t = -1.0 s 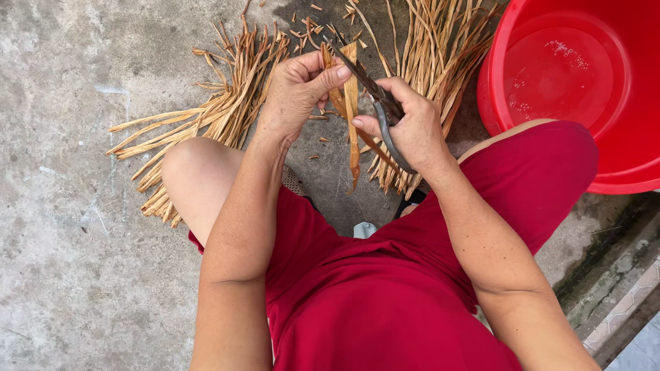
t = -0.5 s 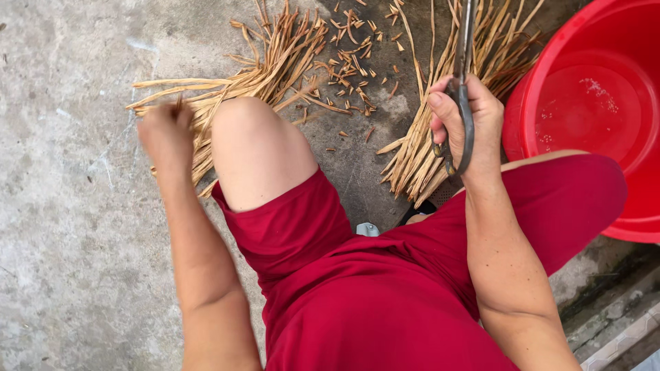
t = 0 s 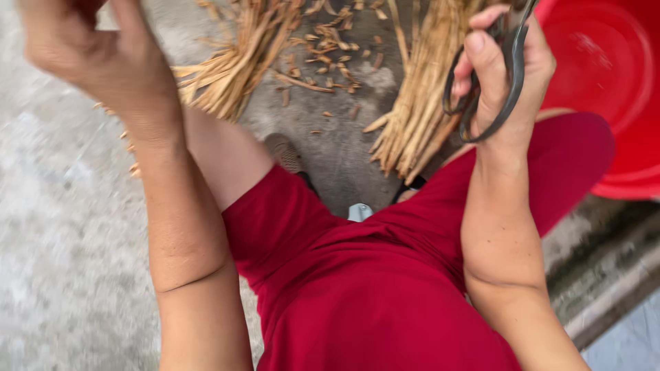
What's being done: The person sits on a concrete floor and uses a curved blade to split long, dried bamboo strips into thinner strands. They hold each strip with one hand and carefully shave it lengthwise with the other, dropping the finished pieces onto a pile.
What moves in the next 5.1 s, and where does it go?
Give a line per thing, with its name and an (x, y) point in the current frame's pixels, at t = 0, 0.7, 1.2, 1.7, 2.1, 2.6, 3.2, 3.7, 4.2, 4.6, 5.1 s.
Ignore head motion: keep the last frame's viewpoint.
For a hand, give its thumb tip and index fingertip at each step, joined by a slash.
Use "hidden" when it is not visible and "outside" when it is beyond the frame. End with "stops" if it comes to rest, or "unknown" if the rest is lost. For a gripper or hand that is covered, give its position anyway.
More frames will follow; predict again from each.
large dark metal scissors: (513, 36) (627, 98) (588, 71) (561, 57) (553, 55) (530, 72) (425, 74) (423, 77) (418, 77) (463, 63) (463, 60)
small bunch of dried strips: hidden hidden hidden hidden (252, 52) outside (336, 1) (343, 21) (347, 16) (320, 1) (329, 9)
left hand: outside (402, 165)/(423, 157) (272, 64)/(274, 56) (258, 50)/(256, 31) (266, 61)/(261, 58) outside (350, 2)/outside (359, 2)/(379, 1) (361, 9)/(371, 21) outside (337, 2)/(350, 9)
right hand: (477, 36)/(478, 37) (617, 66)/(608, 75) (581, 68)/(571, 71) (526, 65)/(529, 69) (518, 62)/(521, 65) (491, 77)/(498, 64) (393, 107)/(420, 70) (395, 104)/(413, 74) (391, 103)/(411, 77) (422, 77)/(446, 58) (426, 78)/(446, 61)

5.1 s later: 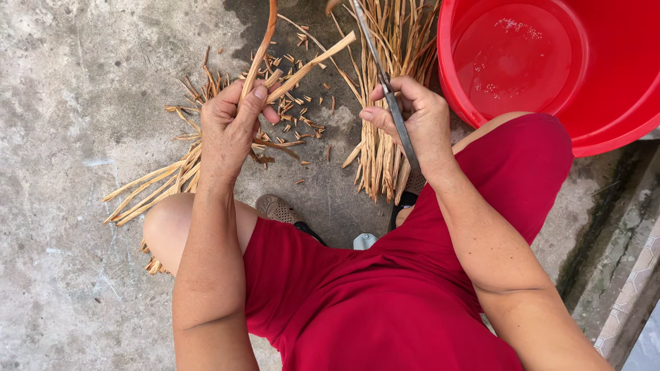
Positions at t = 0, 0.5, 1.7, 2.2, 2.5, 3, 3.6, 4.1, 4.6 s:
large dark metal scissors: (388, 91) (361, 108) (356, 59) (298, 156) (314, 203) (342, 152) (388, 83) (373, 101) (360, 110)
small bunch of dried strips: (258, 93) (295, 102) (300, 4) (281, 88) (294, 104) (284, 116) (320, 140) stops
left hand: (261, 86)/(276, 86) (298, 102)/(304, 101) (293, 38)/(304, 49) (267, 41)/(285, 54) (263, 35)/(274, 19) (278, 53)/(286, 42) (335, 106)/(341, 98) (325, 91)/(323, 83) (330, 100)/(324, 88)
right hand: (362, 115)/(375, 96) (341, 138)/(356, 111) (326, 80)/(353, 43) (292, 163)/(282, 136) (321, 194)/(312, 180) (338, 157)/(332, 134) (356, 107)/(372, 83) (342, 133)/(358, 93) (334, 140)/(352, 95)

